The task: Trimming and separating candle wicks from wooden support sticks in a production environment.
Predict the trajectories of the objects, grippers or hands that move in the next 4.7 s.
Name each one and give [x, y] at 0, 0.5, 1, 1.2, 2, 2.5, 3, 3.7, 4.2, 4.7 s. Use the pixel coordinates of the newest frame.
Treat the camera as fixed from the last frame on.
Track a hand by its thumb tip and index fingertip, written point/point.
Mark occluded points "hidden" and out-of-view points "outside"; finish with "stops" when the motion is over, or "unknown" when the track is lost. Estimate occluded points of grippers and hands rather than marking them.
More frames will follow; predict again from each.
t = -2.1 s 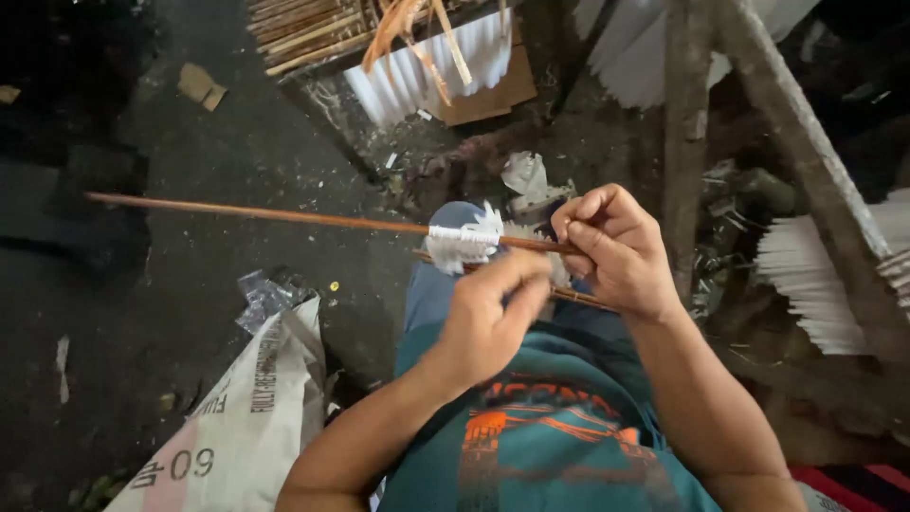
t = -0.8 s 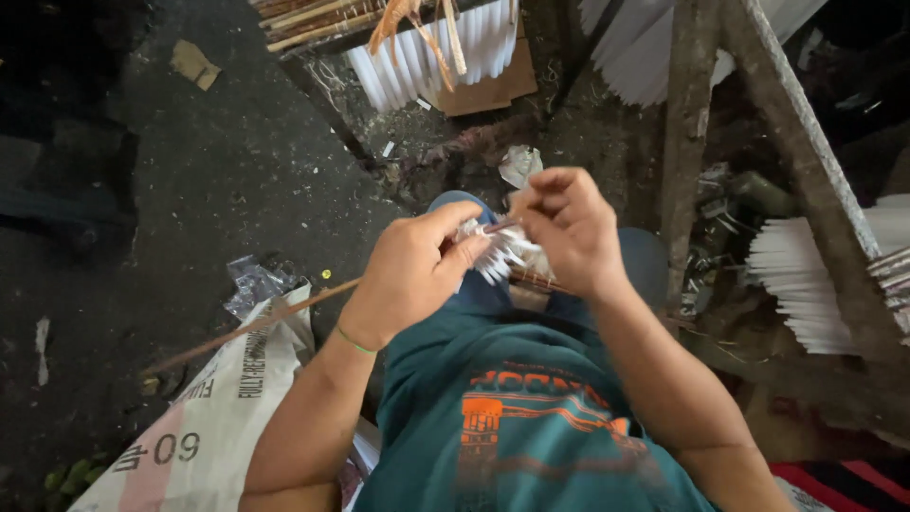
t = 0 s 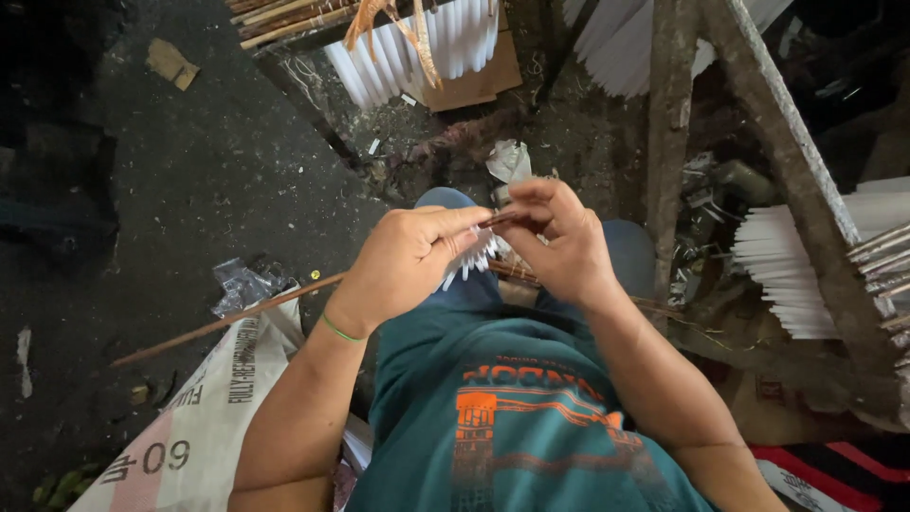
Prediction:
reddish-brown wooden stick: [316, 286] [294, 283] [308, 295] [293, 291] [142, 55] outside hidden hidden hidden hidden
bunch of thin white candles: [471, 256] [471, 255] [468, 244] [462, 248] [481, 267] [501, 258] [465, 255] [453, 267] [458, 270] [465, 274]
thin tan tying strip: [503, 213] [492, 219] [482, 225] [478, 213] hidden hidden [463, 209] [493, 207] [487, 228] [480, 212]
left hand: [474, 231]/[494, 210] [465, 230]/[485, 213] [435, 242]/[446, 226] [452, 233]/[427, 244] [461, 232]/[392, 218] outside [430, 159]/[468, 168] [434, 219]/[457, 223] [447, 216]/[469, 224] [470, 220]/[483, 239]
right hand: [502, 228]/[513, 188] [493, 237]/[503, 237] [492, 227]/[490, 213] [483, 225]/[484, 215] [483, 290]/[478, 295] [496, 298]/[491, 306] [459, 241]/[453, 239] [516, 189]/[536, 144] [488, 199]/[489, 190] [477, 205]/[478, 187]

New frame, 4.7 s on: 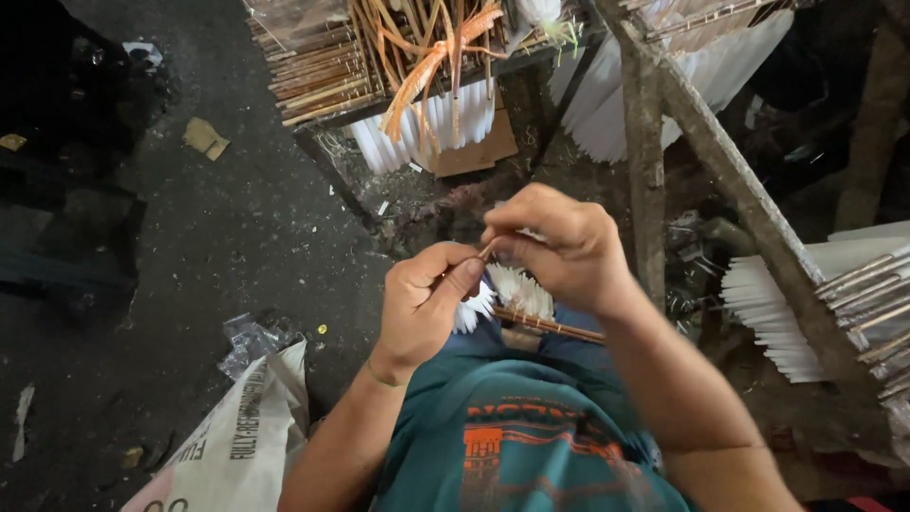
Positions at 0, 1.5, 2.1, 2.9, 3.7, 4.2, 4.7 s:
bunch of thin white candles: [473, 304] [469, 293] [481, 303] [581, 228] [507, 249] [458, 230] [498, 262]
wooden sticks with tied candle bundles: [547, 326] [547, 326] [547, 326] [547, 326] [553, 322] [553, 297] [546, 307]
thin tan tying strip: [486, 250] [465, 285] [472, 281] [596, 212] hidden hidden hidden
left hand: [477, 258]/[488, 274] [456, 272]/[467, 277] [465, 271]/[458, 285] [600, 220]/[600, 210] [496, 221]/[493, 231] [470, 202]/[466, 212] [502, 279]/[501, 285]
right hand: [483, 245]/[484, 229] [458, 290]/[458, 290] [475, 283]/[471, 291] [628, 188]/[619, 195] [531, 316]/[533, 303] [554, 300]/[555, 287] [536, 310]/[530, 298]

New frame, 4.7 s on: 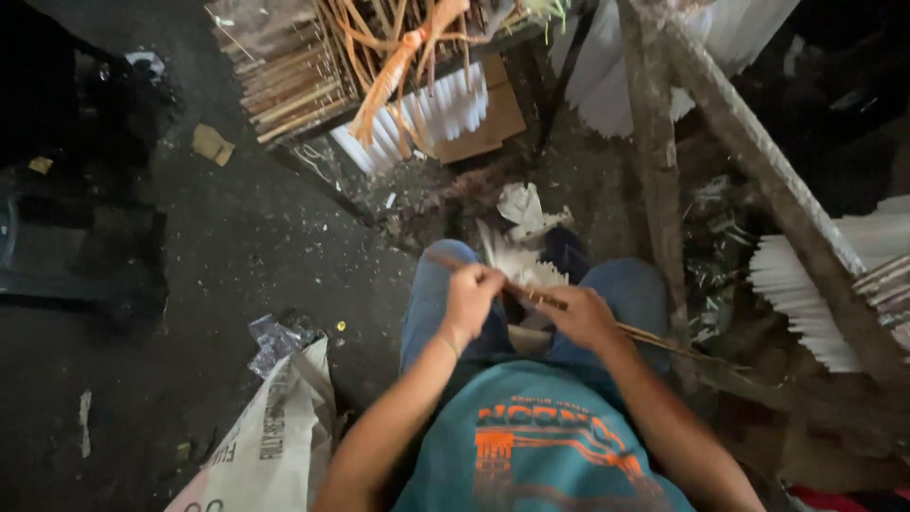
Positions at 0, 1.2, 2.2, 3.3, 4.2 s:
bunch of thin white candles: [498, 256] [531, 277] [531, 277] [531, 277] hidden
wooden sticks with tied candle bundles: [552, 300] [548, 319] stops
flat tan tying strip: hidden outside [566, 218] [623, 344] hidden
left hand: [502, 276]/[501, 281] [459, 9]/outside [551, 242]/[544, 221] outside outside/[893, 206]
right hand: [540, 305]/[533, 293] [553, 311]/[555, 288] [565, 238]/[584, 212] [655, 334]/[654, 322] [670, 337]/[677, 333]

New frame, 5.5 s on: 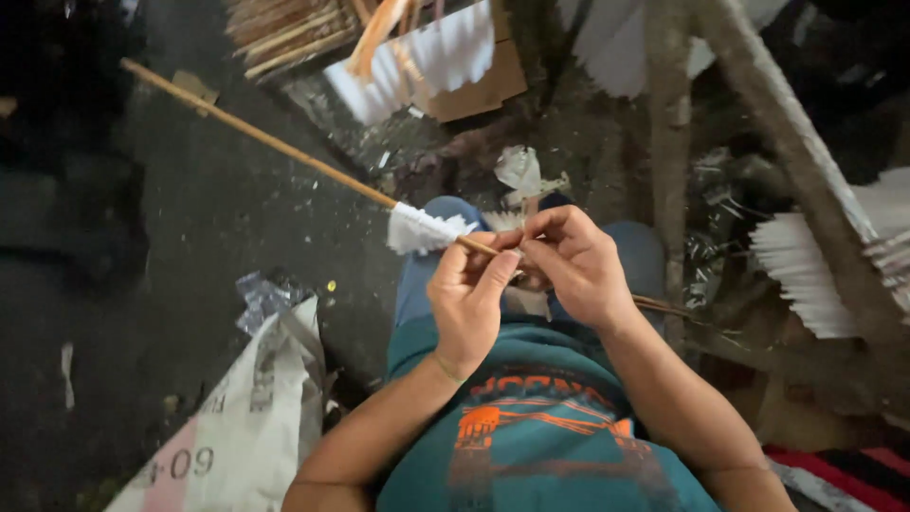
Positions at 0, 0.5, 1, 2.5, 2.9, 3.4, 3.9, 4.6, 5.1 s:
flat tan tying strip: [529, 228] [546, 255] [476, 194] [504, 224] [495, 243] [486, 233] [493, 243] [493, 287] [491, 289]
light brown wooden stick: [320, 165] [358, 239] [328, 286] [356, 272] [352, 268] [339, 288] [282, 279] [251, 121] outside
bunch of thin white candles: [425, 230] [435, 252] [462, 256] [489, 259] [485, 256] [468, 252] [473, 256] [481, 268] [489, 263]
left hand: [512, 250]/[505, 240] [375, 250]/[398, 241] [440, 263]/[437, 271] [488, 239]/[500, 229] [477, 258]/[495, 254] [453, 243]/[433, 259] [469, 251]/[424, 269] [417, 186]/[382, 202] outside
right hand: [527, 242]/[527, 231] [542, 240]/[551, 224] [493, 211]/[488, 193] [505, 207]/[507, 202] [480, 233]/[489, 229] [482, 242]/[477, 236] [496, 241]/[477, 233] [500, 297]/[497, 300] [496, 293]/[515, 310]

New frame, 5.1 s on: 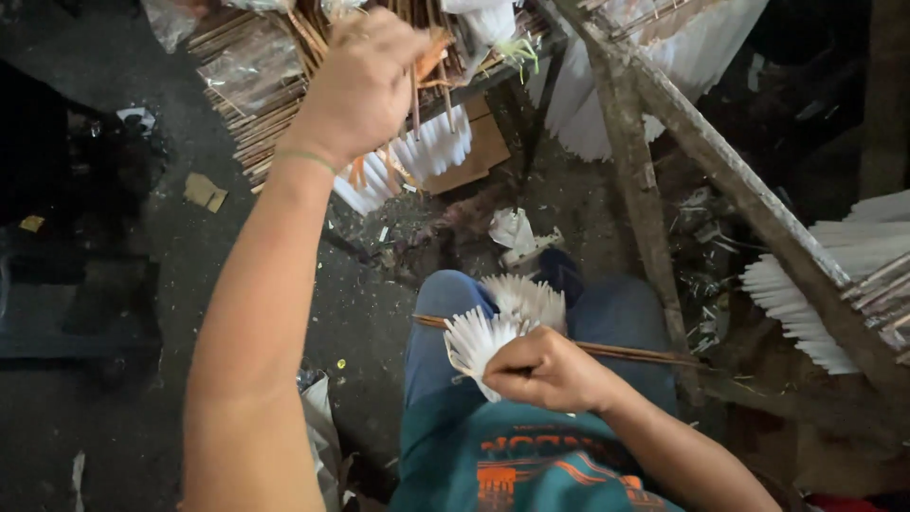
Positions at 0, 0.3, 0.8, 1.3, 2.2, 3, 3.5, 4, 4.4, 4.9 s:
flat tan tying strip: [486, 373] [447, 305] [417, 344] [413, 333] [449, 327] [442, 331] [438, 333] [446, 341] stops
bunch of thin white candles: [482, 347] [462, 348] [430, 365] [441, 375] [436, 373] [436, 390] [432, 386] [437, 351] [455, 376] [446, 372]
left hand: [403, 56]/[430, 56] [419, 247]/[434, 243] [392, 331]/[396, 323] [424, 341]/[425, 322] [412, 337]/[430, 339] [446, 325]/[462, 344] [435, 327]/[443, 305] [436, 340]/[444, 343] [426, 352]/[437, 344] [430, 353]/[441, 348]
right hand: [492, 376]/[512, 391] [468, 342]/[464, 339] [434, 350]/[430, 354] [434, 340]/[434, 344] [450, 322]/[453, 265] [431, 344]/[437, 330] [436, 331]/[456, 323] [448, 352]/[450, 349] [442, 344]/[450, 345] [442, 348]/[444, 353]

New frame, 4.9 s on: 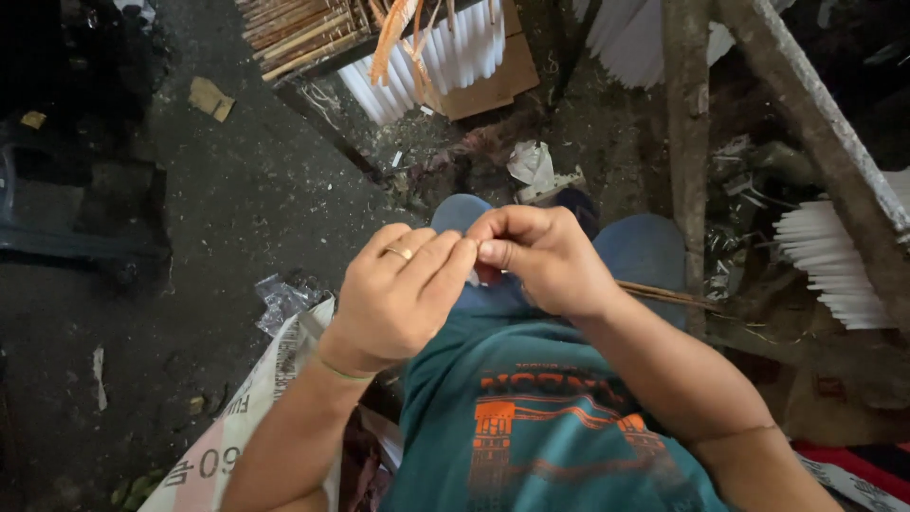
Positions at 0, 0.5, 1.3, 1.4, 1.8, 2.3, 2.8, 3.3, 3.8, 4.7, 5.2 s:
wooden sticks with tied candle bundles: [620, 286] [620, 286] [620, 286] [620, 286] [584, 269] [590, 237] [584, 246] [564, 273] [575, 272] stops
flat tan tying strip: [476, 249] [476, 257] [617, 161] [612, 153] hidden hidden hidden hidden hidden hidden hidden
bunch of thin white candles: [476, 273] [486, 271] [607, 189] [616, 175] [555, 166] [474, 178] [516, 198] [517, 223] [517, 223] [517, 223] hidden
long tan tying strip: hidden hidden hidden hidden hidden hidden hidden hidden hidden [419, 31] [510, 148]
left hand: [465, 246]/[475, 244] [456, 262]/[460, 269] [592, 141]/[599, 163] [602, 112]/[598, 148] [539, 143]/[539, 157] [481, 153]/[482, 162] [528, 212]/[528, 215] [531, 294]/[535, 281] [457, 94]/[442, 68] [427, 65]/[424, 75] [504, 235]/[507, 240]
right hand: [469, 253]/[471, 259] [481, 256]/[471, 254] [667, 145]/[661, 152] [641, 170]/[628, 164] [548, 274]/[550, 266] [572, 239]/[577, 232] [562, 248]/[565, 239] [549, 278]/[544, 262] [560, 268]/[565, 250] [523, 259]/[525, 239] [524, 217]/[512, 203]

